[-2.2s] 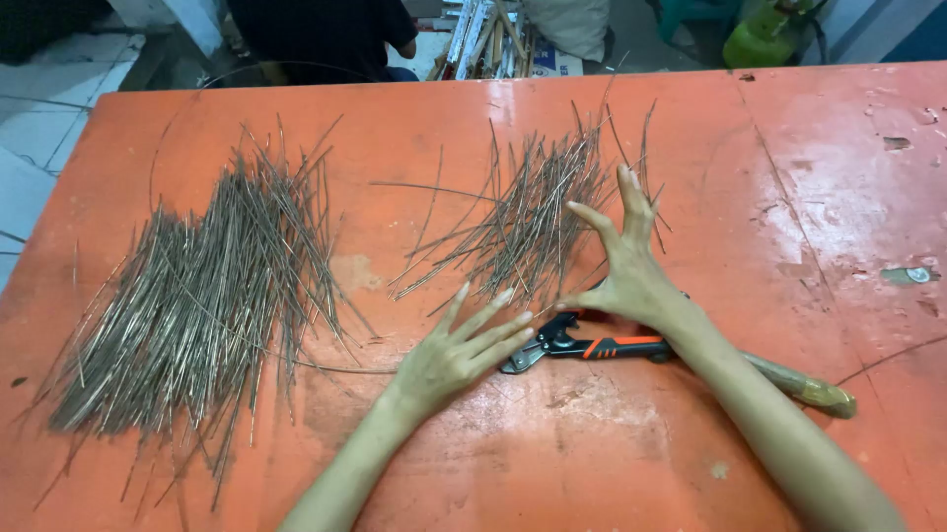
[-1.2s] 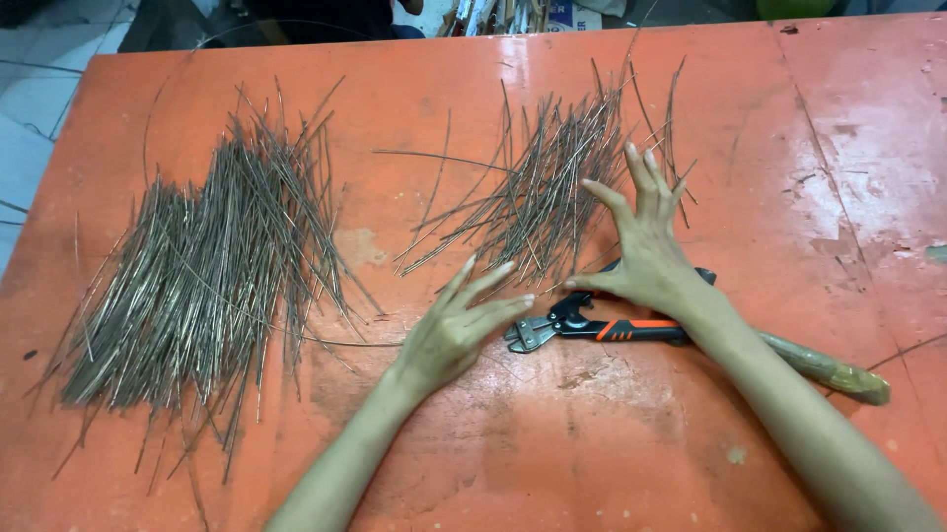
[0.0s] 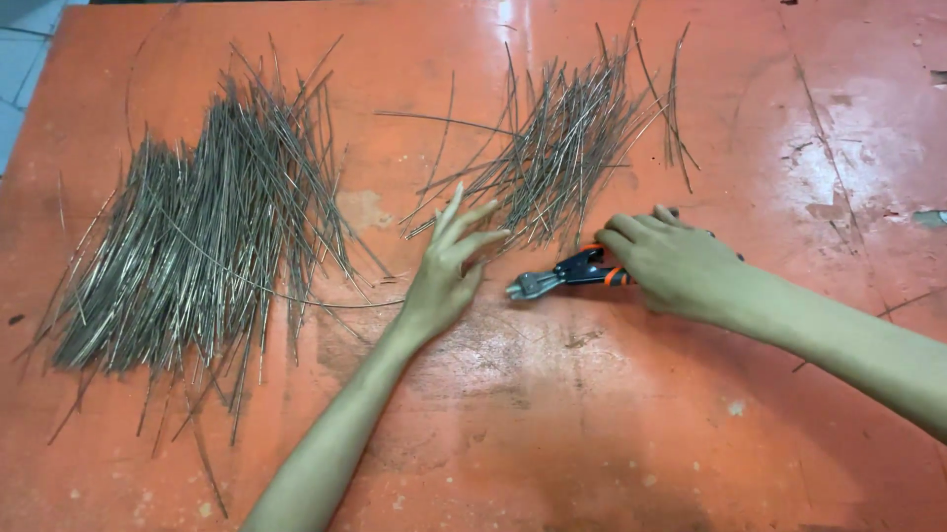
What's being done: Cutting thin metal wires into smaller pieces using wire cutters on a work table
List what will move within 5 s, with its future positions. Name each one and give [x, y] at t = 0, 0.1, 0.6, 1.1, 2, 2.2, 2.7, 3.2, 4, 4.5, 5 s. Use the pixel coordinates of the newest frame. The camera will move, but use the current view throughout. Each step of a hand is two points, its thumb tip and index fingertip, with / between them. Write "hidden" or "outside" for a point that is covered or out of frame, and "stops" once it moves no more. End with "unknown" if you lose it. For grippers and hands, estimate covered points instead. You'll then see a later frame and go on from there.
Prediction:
black and orange wire cutters: [586, 272] [594, 252] [580, 241] [582, 240] [572, 230] [571, 228] [582, 246] [598, 229] [579, 249] [579, 260] [579, 260]
left hand: [482, 264]/[512, 234] [477, 259]/[506, 234] [485, 253]/[502, 230] [481, 237]/[496, 218] [482, 234]/[499, 213] [483, 236]/[501, 216] [480, 241]/[507, 223] [480, 240]/[503, 202] [480, 251]/[522, 218] [483, 258]/[518, 209] [488, 258]/[516, 232]
right hand: [662, 278]/[612, 244] [671, 291]/[601, 250] [596, 282]/[600, 267] [614, 282]/[615, 276] [605, 281]/[611, 278] [603, 280]/[608, 273] [605, 284]/[616, 285] [635, 262]/[653, 263] [600, 281]/[593, 211] [559, 258]/[559, 217] [567, 181]/[568, 173]

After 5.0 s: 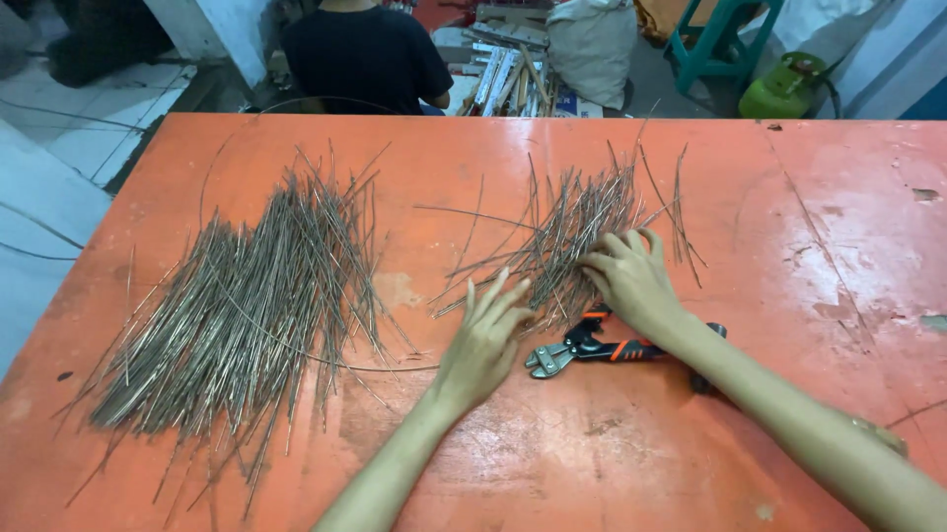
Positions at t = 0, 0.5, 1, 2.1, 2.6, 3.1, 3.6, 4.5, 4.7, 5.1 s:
long curved metal wire: [234, 304] [242, 302] [259, 286] [232, 326] [196, 415] [212, 354] [197, 353] [215, 314] [222, 303] [213, 302]
left hand: [508, 338]/[536, 315] [505, 336]/[521, 289] [510, 349]/[496, 333] [468, 392]/[457, 380] [503, 466]/[561, 415] [561, 381]/[587, 305] [557, 368]/[563, 298] [552, 356]/[555, 281] [536, 362]/[551, 280] [539, 362]/[557, 288]
right hand: [583, 270]/[583, 263] [536, 337]/[524, 329] [566, 321]/[562, 319] [515, 373]/[492, 372] [632, 351]/[617, 350] [637, 287]/[610, 267] [568, 292]/[587, 303] [557, 327]/[553, 278] [551, 329]/[550, 259] [556, 327]/[562, 242]

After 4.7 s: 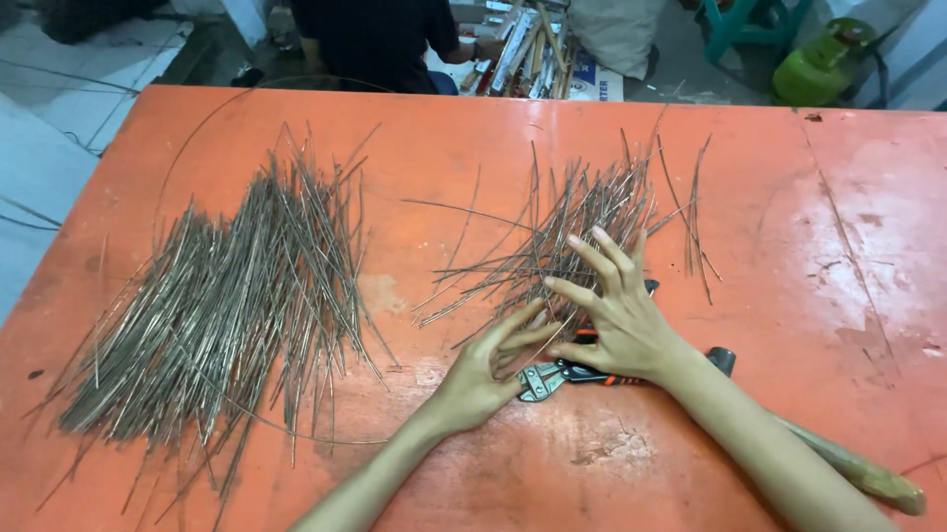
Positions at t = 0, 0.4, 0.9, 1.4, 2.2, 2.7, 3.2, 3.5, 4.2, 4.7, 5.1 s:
long curved metal wire: [170, 328] [162, 327] [154, 332] [157, 343] [161, 341] [158, 338] [156, 339] [162, 335] [172, 326] [165, 324] [174, 319]
left hand: [522, 388]/[542, 299] [525, 388]/[549, 309] [525, 394]/[555, 320] [521, 396]/[551, 317] [523, 394]/[544, 309] [528, 394]/[545, 316] [530, 400]/[557, 327] [528, 398]/[557, 331] [534, 398]/[560, 337] [532, 394]/[566, 335] [504, 392]/[556, 337]
right hand: [540, 354]/[542, 279] [546, 350]/[556, 260] [543, 361]/[550, 275] [559, 337]/[558, 264] [547, 346]/[543, 285] [549, 360]/[548, 280] [545, 370]/[550, 277] [547, 366]/[547, 270] [546, 370]/[550, 269] [545, 362]/[575, 304] [555, 348]/[583, 290]

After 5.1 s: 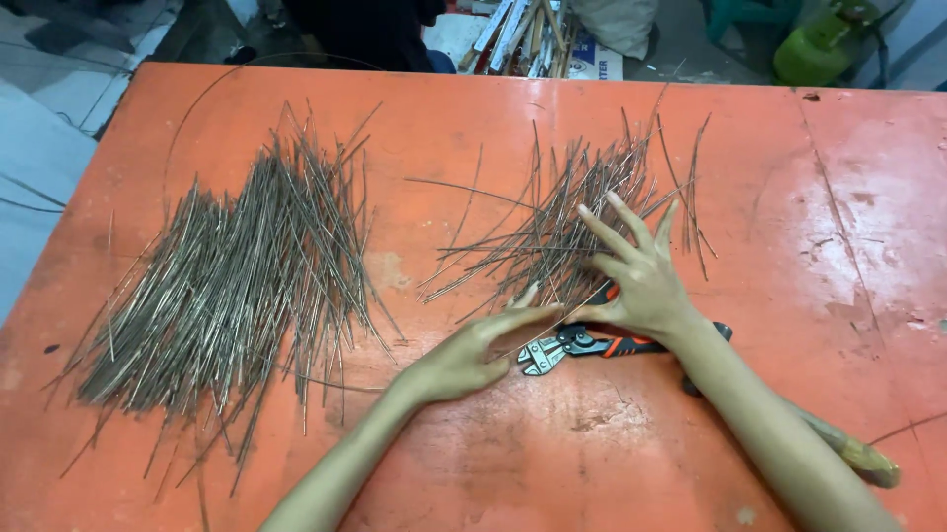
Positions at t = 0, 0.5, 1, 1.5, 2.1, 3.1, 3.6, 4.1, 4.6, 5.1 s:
left hand: [508, 361]/[558, 309] [506, 365]/[556, 306] [511, 368]/[558, 312] [514, 363]/[551, 311] [513, 365]/[548, 313] [520, 363]/[547, 307] stops
right hand: [556, 321]/[583, 266] [556, 329]/[563, 226] stops

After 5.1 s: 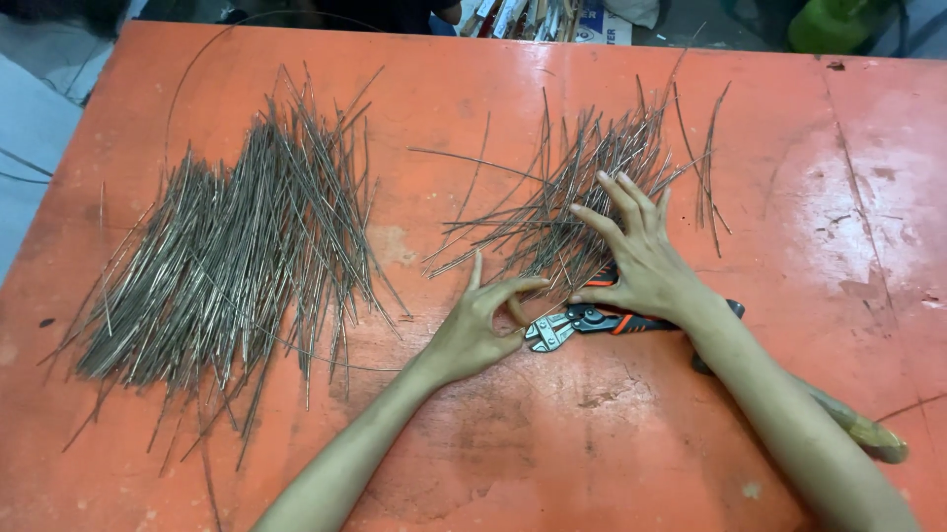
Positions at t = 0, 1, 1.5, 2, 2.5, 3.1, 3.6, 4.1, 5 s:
left hand: [522, 340]/[551, 281] [521, 340]/[548, 288] [522, 340]/[547, 288] [519, 341]/[548, 289] [520, 343]/[549, 296] stops
right hand: [565, 305]/[572, 206] [566, 303]/[582, 194] [572, 300]/[605, 181] [572, 303]/[600, 184] [572, 304]/[594, 186] [571, 304]/[588, 189] stops

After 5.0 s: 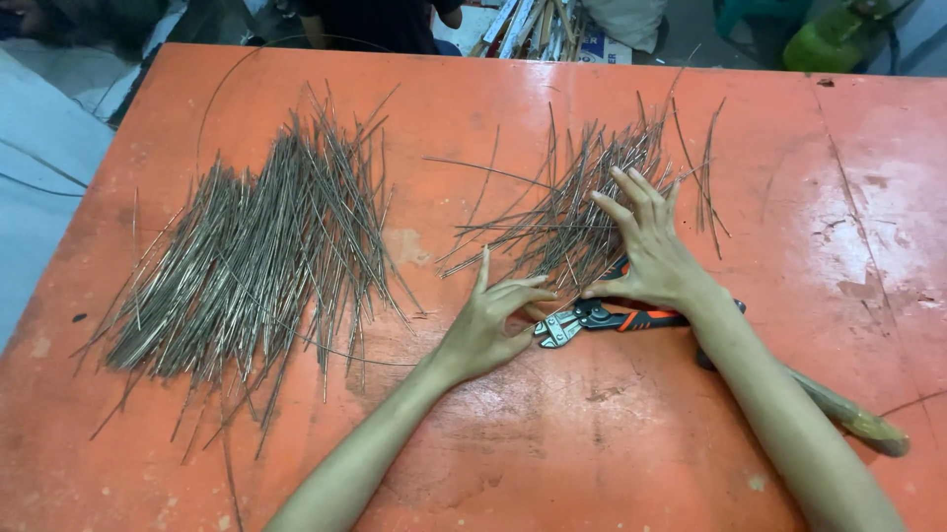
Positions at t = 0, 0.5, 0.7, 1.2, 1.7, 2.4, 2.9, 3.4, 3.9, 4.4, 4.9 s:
black and orange wire cutters: [599, 313] [599, 313] [599, 313] [603, 311] [634, 292] [605, 288] [610, 309] [601, 307] [608, 319] [622, 305] [632, 311]
long curved metal wire: [225, 269] [222, 272] [223, 279] [228, 276] [222, 282] [227, 277] [227, 277] [221, 281] [219, 286] [220, 290] [223, 280]
left hand: [532, 333]/[559, 298] [529, 330]/[554, 293] [540, 317]/[545, 289] [528, 317]/[539, 303] [521, 315]/[536, 299] [521, 311]/[534, 294] [527, 302]/[531, 287] [521, 305]/[532, 288] [525, 312]/[537, 305] [524, 310]/[543, 294] [523, 309]/[551, 283]
right hand: [578, 302]/[592, 193] [578, 299]/[595, 192] [662, 279]/[638, 223] [671, 333]/[608, 262] [663, 320]/[626, 286] [601, 334]/[623, 350] [626, 347]/[650, 356] [617, 347]/[650, 357] [642, 358]/[665, 364] [662, 338]/[696, 327] [653, 347]/[665, 288]

